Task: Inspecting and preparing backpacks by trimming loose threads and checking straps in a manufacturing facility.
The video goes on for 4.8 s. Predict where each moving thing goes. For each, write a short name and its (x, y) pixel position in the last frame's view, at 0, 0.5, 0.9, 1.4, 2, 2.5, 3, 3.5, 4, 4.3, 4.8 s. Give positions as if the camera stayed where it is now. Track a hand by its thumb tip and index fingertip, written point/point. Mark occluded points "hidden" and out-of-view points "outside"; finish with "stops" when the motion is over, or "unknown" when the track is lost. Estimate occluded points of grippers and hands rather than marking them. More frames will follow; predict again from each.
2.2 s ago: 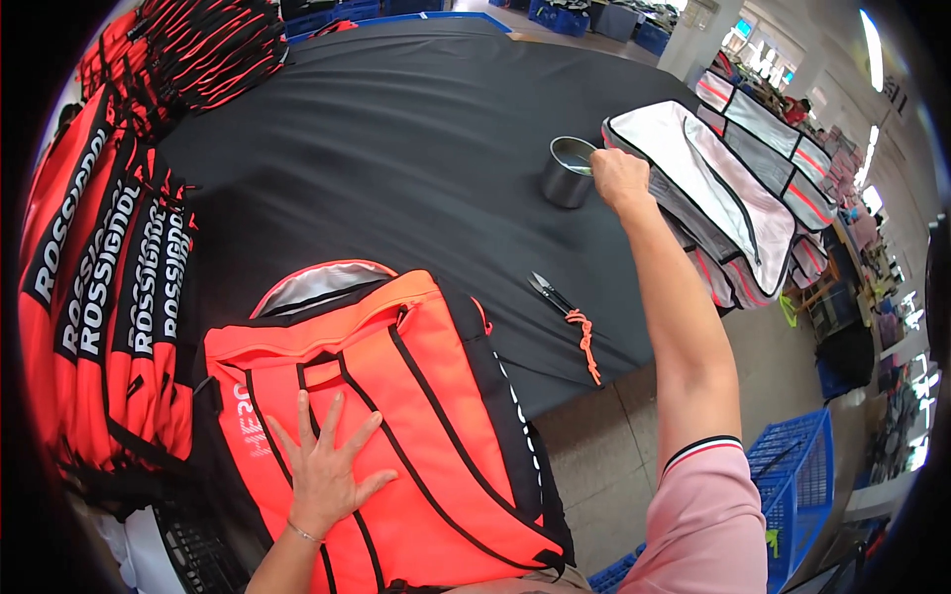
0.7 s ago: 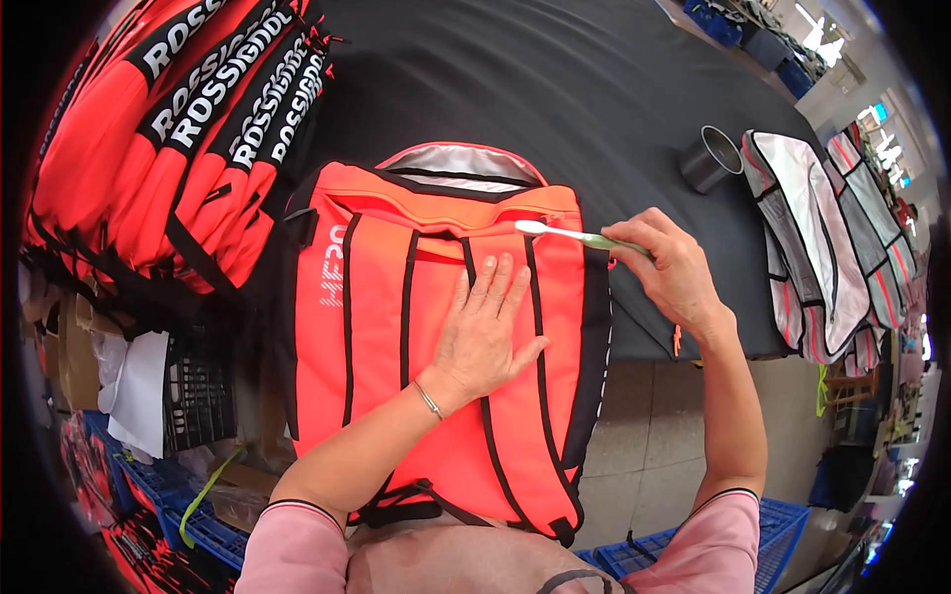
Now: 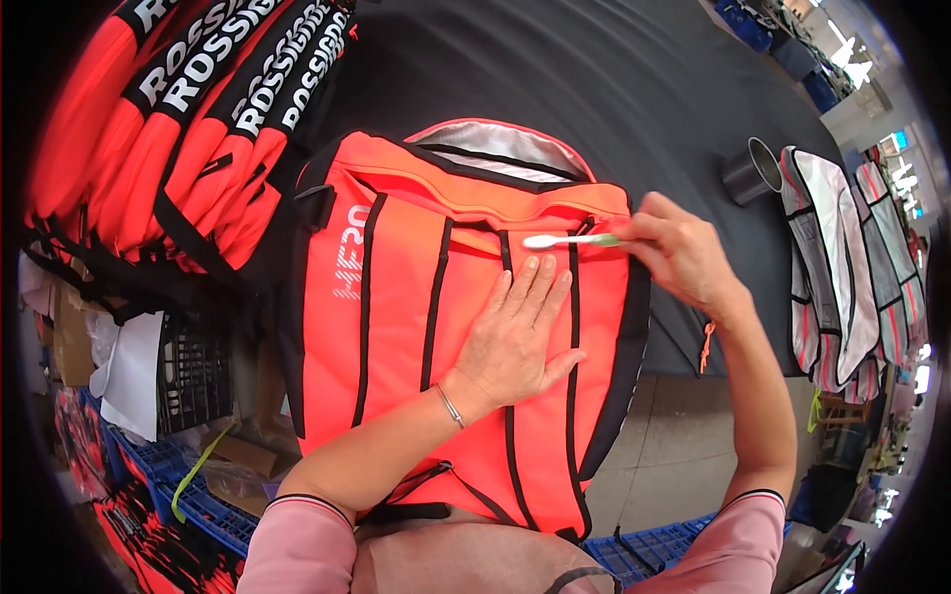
neon orange HERO backpack: (469, 333) (472, 328) (474, 326) (437, 346) (437, 346) (455, 338) (424, 333) (428, 351) (440, 315) (457, 323) (447, 316)
green and white toothbrush: (582, 239) (547, 227) (581, 227) (618, 236) (617, 240) (495, 219) (412, 204) (448, 198) (539, 194) (422, 193) (450, 199)
right hand: (628, 244)/(625, 233) (593, 231)/(592, 221) (623, 231)/(631, 226) (659, 255)/(661, 253) (652, 261)/(657, 260) (567, 241)/(564, 228) (501, 214)/(487, 211) (519, 199)/(517, 199) (602, 216)/(595, 205) (483, 208)/(477, 198) (524, 221)/(516, 210)

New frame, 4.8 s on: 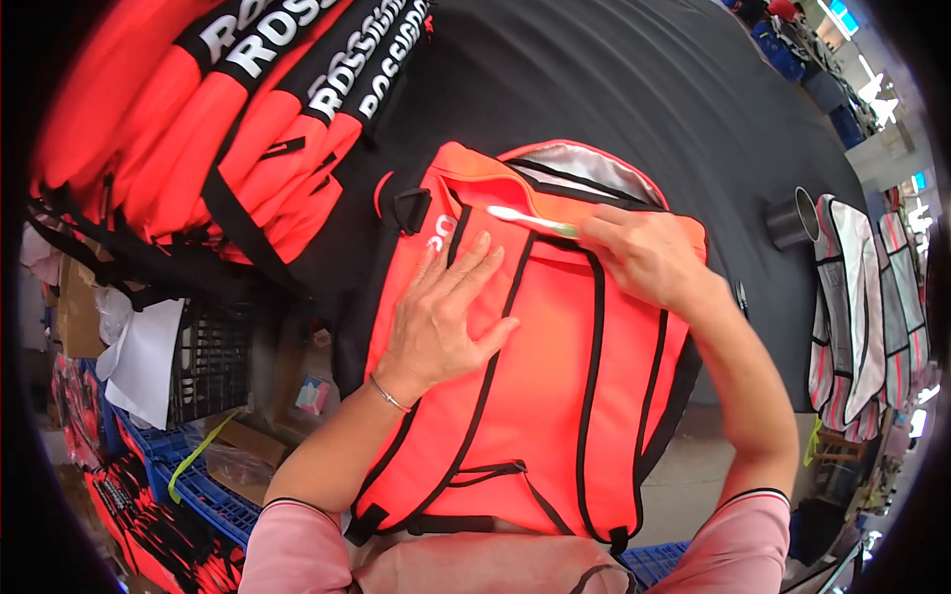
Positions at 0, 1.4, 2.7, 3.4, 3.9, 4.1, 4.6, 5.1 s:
neon orange HERO backpack: (528, 342) (528, 343) (545, 350) (547, 357) (526, 384) (517, 390) (491, 372) (527, 338)
green and white toothbrush: (542, 223) (573, 228) (647, 254) (792, 309) (786, 333) stops
left hand: (509, 322)/(498, 250) (508, 319)/(500, 251) (508, 319)/(503, 251) (497, 306)/(496, 245) (460, 429)/(472, 374) (383, 437)/(393, 411) (351, 376)/(332, 342) (418, 346)/(351, 299)
right hand: (599, 249)/(593, 238) (617, 245)/(620, 238) (695, 272)/(692, 267) (790, 328)/(796, 322) (682, 418)/(684, 392) (662, 466)/(666, 438) (562, 493)/(561, 473) (671, 374)/(696, 369)

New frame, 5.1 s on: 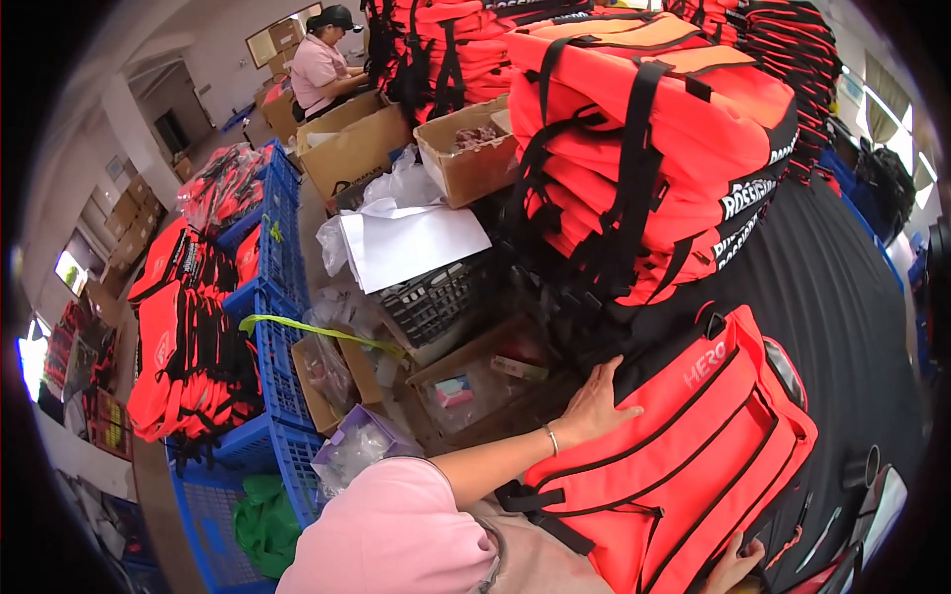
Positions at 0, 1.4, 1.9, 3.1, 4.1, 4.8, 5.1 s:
neon orange HERO backpack: (684, 453) (856, 545) (828, 494) (678, 452) (704, 457) (688, 469) (675, 470)
left hand: (639, 409)/(617, 353) (881, 366)/(858, 359) (819, 329)/(783, 339) (607, 427)/(612, 388) (624, 438)/(613, 424) (616, 489)/(628, 416) (603, 502)/(624, 451)

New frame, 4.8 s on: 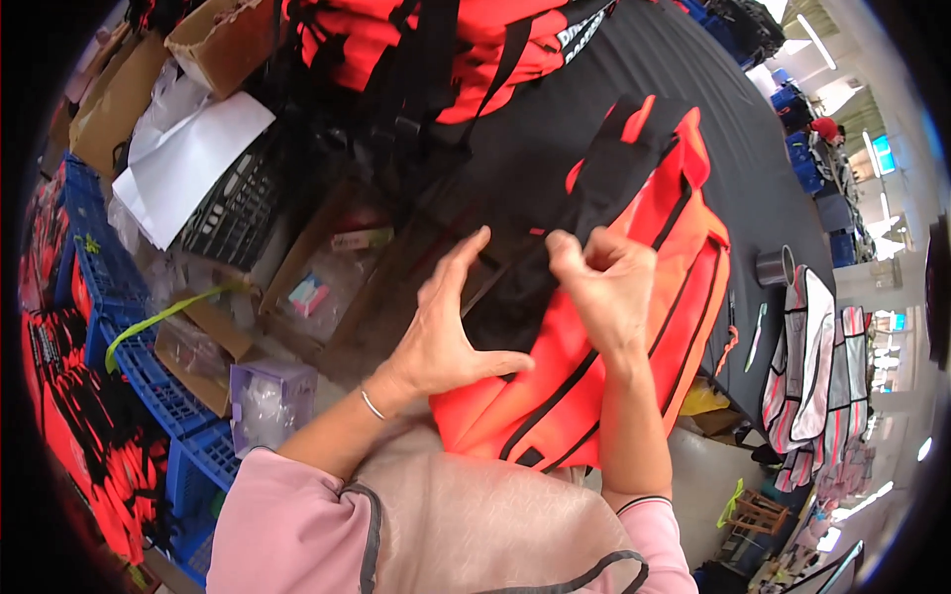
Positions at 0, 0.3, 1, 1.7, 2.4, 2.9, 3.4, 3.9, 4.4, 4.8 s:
neon orange HERO backpack: (602, 304) (582, 309) (581, 295) (592, 282) (576, 281) (574, 290) (587, 292) (573, 295) (567, 297) (564, 297)
thread snips with orange cord: (733, 315) (733, 315) (733, 315) (733, 315) (733, 315) (726, 308) (748, 298) (536, 230) (484, 261) (473, 266)
left hand: (525, 358)/(500, 261) (517, 376)/(513, 303) (463, 335)/(450, 290) (456, 289)/(451, 285) (409, 269)/(408, 266) (410, 267)/(410, 269) (440, 281)/(438, 275) (438, 281)/(439, 272) (453, 287)/(453, 278) (450, 289)/(449, 278)
right hand: (554, 237)/(584, 281) (560, 213)/(578, 244) (544, 199)/(561, 229) (532, 192)/(556, 218) (608, 196)/(613, 178) (729, 313)/(733, 313) (740, 307)/(742, 305) (532, 249)/(534, 222) (487, 262)/(497, 242) (488, 258)/(487, 254)

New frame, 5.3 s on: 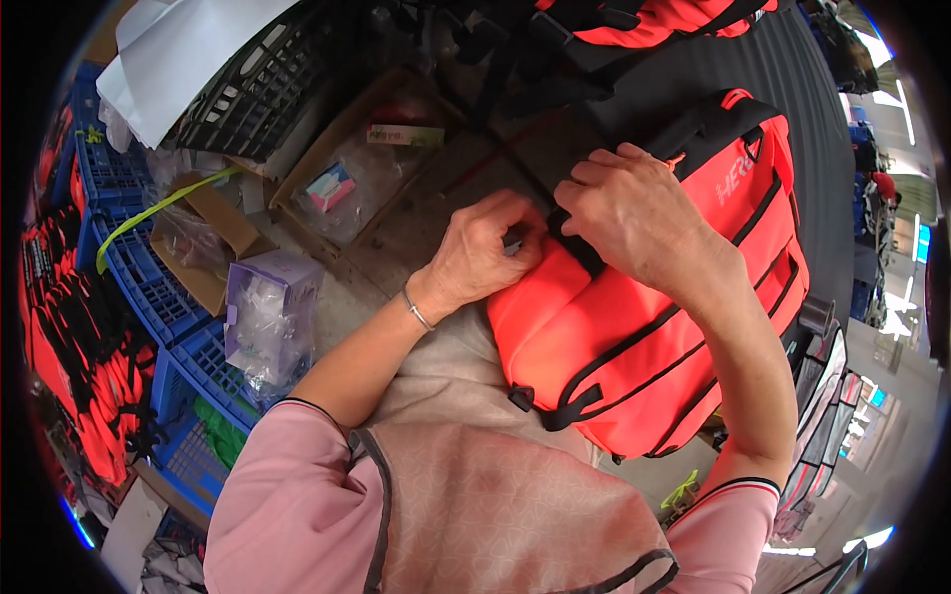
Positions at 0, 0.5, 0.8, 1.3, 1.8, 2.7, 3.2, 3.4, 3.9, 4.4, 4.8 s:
neon orange HERO backpack: (654, 290) (656, 289) (659, 287) (667, 291) (663, 288) stops
thread snips with orange cord: (565, 217) (632, 156) (645, 185) (597, 257) (582, 256) (593, 245) (610, 244) (593, 242) (644, 222) stops
left hand: (528, 235)/(536, 223) (537, 249)/(539, 230) (573, 297)/(557, 248) (571, 288)/(554, 239) (572, 285)/(552, 229) (573, 287)/(557, 237) (577, 284)/(561, 245) (577, 286)/(560, 240) (591, 273)/(560, 243) (569, 224)/(557, 248) (572, 217)/(559, 247)
right hand: (583, 214)/(591, 210) (600, 179)/(616, 152) (631, 202)/(647, 167) (614, 264)/(613, 245) (596, 269)/(609, 267) (609, 265)/(620, 260) (632, 259)/(634, 243) (614, 264)/(620, 252) (642, 244)/(666, 237) (645, 224)/(644, 212) (640, 221)/(645, 206)

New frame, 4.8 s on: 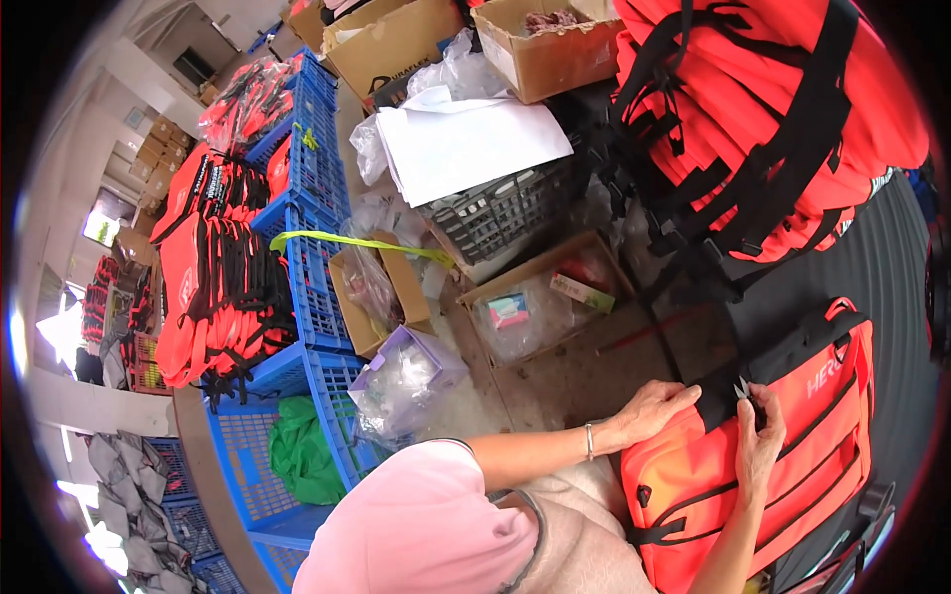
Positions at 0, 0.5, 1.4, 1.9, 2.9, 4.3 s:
thread snips with orange cord: (747, 396) (734, 411) (708, 422) (701, 419) (818, 546) hidden
left hand: (696, 389)/(680, 413) (677, 437)/(683, 405) (681, 443)/(689, 408) (676, 445)/(684, 408) (661, 407)/(688, 352) (847, 388)/(837, 331)
right hand: (743, 402)/(750, 391) (724, 416)/(742, 412) (704, 431)/(721, 427) (709, 436)/(714, 426) (826, 539)/(823, 542) unknown

